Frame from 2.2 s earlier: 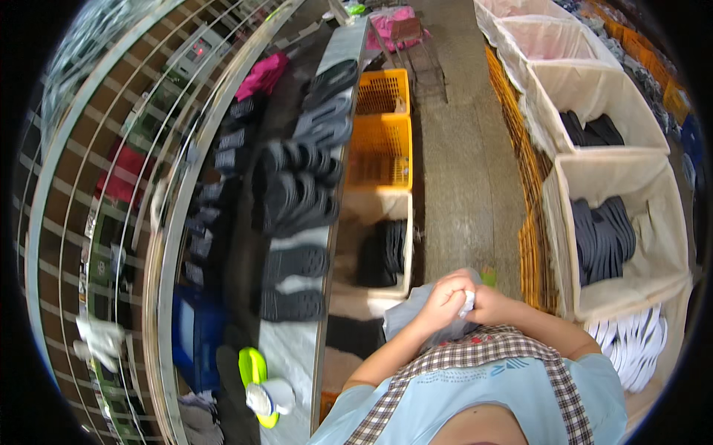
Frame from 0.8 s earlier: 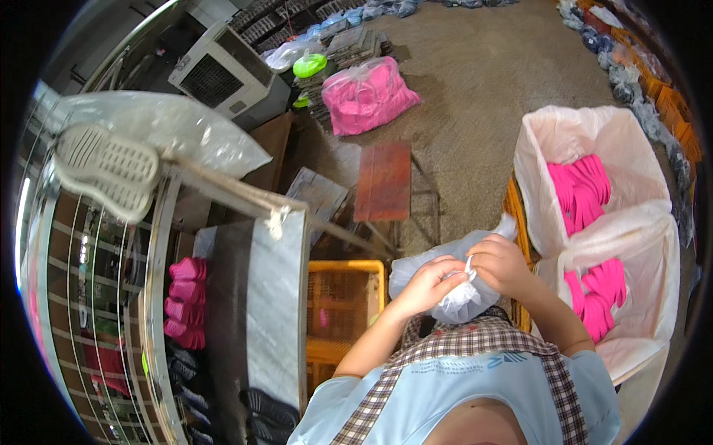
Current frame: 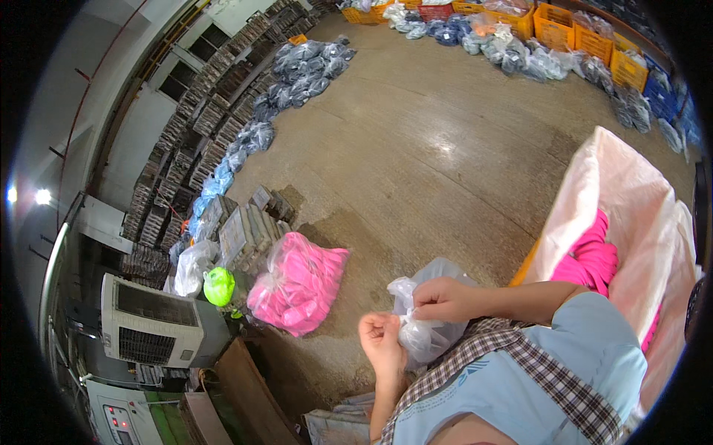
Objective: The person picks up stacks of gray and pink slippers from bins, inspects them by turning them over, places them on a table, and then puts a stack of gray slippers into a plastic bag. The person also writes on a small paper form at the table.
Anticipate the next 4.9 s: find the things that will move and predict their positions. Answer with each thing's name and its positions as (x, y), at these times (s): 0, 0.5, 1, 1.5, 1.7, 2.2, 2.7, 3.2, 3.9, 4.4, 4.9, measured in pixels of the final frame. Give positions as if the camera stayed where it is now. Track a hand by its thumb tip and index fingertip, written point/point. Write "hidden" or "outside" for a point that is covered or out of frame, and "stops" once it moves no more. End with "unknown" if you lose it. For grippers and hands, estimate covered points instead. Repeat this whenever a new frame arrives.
translucent plastic bag of gray slippers: (432, 314) (403, 160) (454, 72) (563, 59) (598, 77) (639, 136) (682, 161) hidden hidden hidden hidden
left hand: (395, 318)/(382, 320) (384, 180)/(379, 173) (455, 77)/(458, 71) (520, 57)/(522, 57) (517, 67)/(517, 69) (588, 66)/(587, 68) (637, 89)/(637, 91) (677, 107)/(676, 108) unknown
right hand: (418, 318)/(424, 317) (421, 159)/(427, 164) (459, 96)/(459, 88) (566, 65)/(573, 63) (602, 87)/(612, 90) (651, 141)/(656, 151) (689, 169)/(689, 176) unknown

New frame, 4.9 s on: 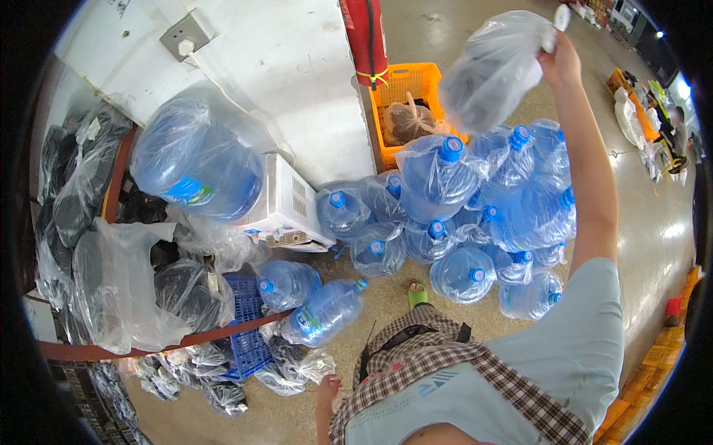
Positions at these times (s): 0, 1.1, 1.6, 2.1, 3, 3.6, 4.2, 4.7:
left hand: (337, 380)/(336, 376) (380, 436)/(378, 432) outside outside outside outside outside outside
right hand: (554, 28)/(545, 23) outside outside outside outside outside outside outside

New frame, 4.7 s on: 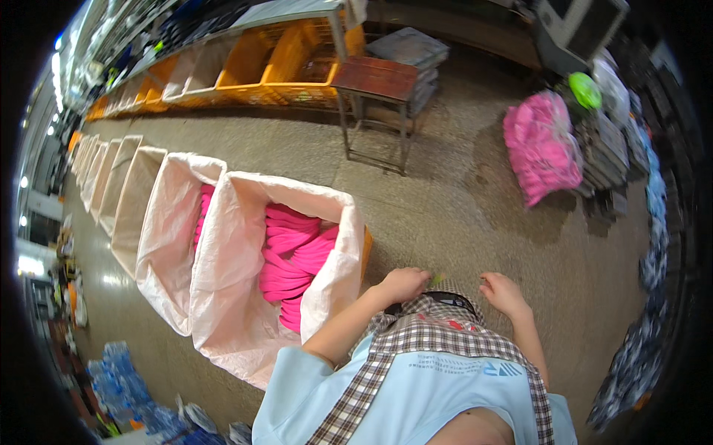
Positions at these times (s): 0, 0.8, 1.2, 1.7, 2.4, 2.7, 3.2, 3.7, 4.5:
stack of pink slipper soles: outside outside outside outside outside outside outside (182, 61) (175, 108)
left hand: (421, 287)/(424, 280) (378, 151)/(376, 155) (299, 129)/(298, 129) (254, 124)/(254, 123) (270, 90)/(271, 93) (270, 92)/(272, 95) (257, 103)/(258, 107) (195, 61)/(182, 81) (170, 112)/(172, 110)
right hand: (482, 290)/(483, 279) (386, 97)/(381, 96) (312, 63)/(318, 65) outside outside outside outside (226, 48)/(225, 52) (184, 74)/(179, 84)

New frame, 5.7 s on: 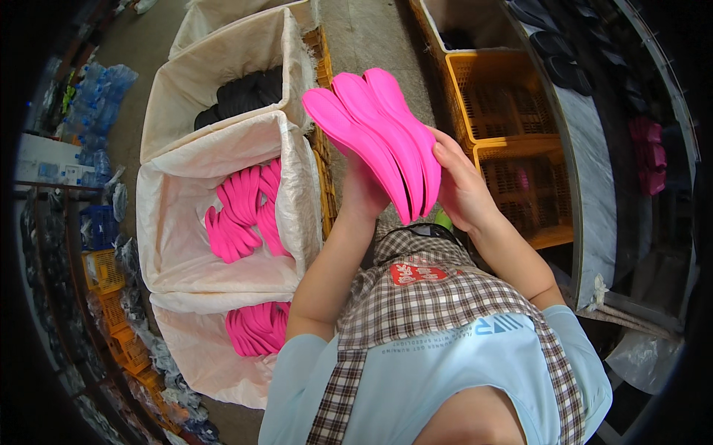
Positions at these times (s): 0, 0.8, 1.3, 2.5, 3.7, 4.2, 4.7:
stack of pink slipper soles: (379, 139) (390, 134) (399, 137) (411, 140) (415, 151) (370, 151) (352, 155)
left hand: (356, 136)/(387, 119) (377, 141)/(397, 120) (401, 166)/(396, 128) (387, 150)/(383, 123) (399, 178)/(370, 130) (364, 153)/(381, 140) (373, 181)/(381, 157)
right hand: (440, 143)/(418, 127) (426, 183)/(428, 120) (429, 193)/(430, 123) (477, 149)/(458, 127) (469, 199)/(453, 143) (456, 176)/(412, 157) (428, 178)/(390, 158)

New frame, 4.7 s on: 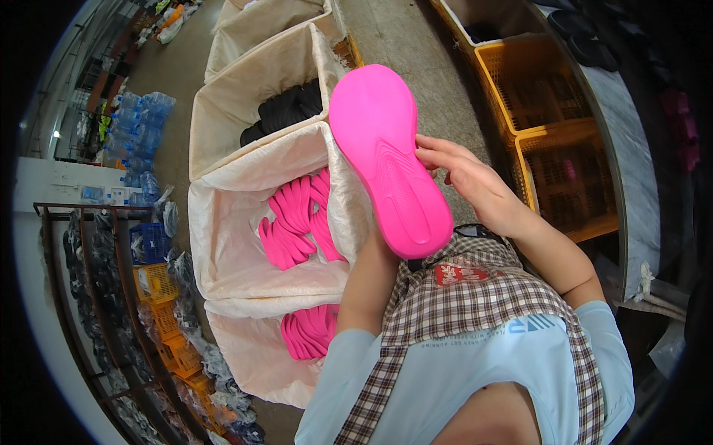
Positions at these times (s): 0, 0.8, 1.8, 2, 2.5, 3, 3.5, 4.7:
stack of pink slipper soles: (388, 159) (373, 165) (375, 155) (369, 156) (371, 151) (474, 151) (588, 157) (655, 229)
left hand: (411, 181)/(417, 159) (380, 161)/(394, 164) (370, 146)/(396, 122) (361, 144)/(393, 121) (364, 142)/(395, 118) (453, 136)/(469, 131) (561, 165)/(555, 125) (521, 169)/(520, 166)
right hand: (455, 173)/(420, 158) (547, 140)/(508, 111) (519, 150)/(479, 138) (522, 147)/(487, 133) (519, 150)/(483, 133) (507, 164)/(495, 132) (613, 173)/(586, 144) (674, 250)/(663, 243)

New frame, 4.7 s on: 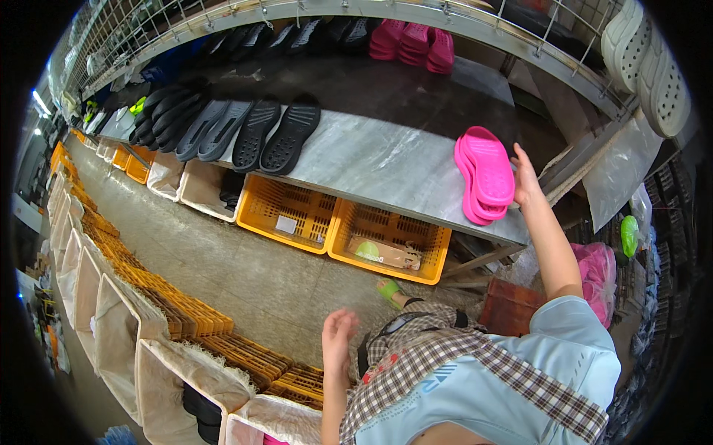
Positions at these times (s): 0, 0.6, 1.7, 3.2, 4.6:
single pink slipper sole: hidden hidden (468, 75) (368, 228) (297, 302)
left hand: (346, 317)/(344, 312) (371, 325)/(367, 321) (374, 306)/(374, 306) (336, 294)/(329, 272) (313, 341)/(315, 318)
right hand: (515, 147)/(502, 154) (527, 159)/(523, 181) (463, 73)/(465, 82) (384, 144)/(376, 143) (311, 288)/(296, 272)

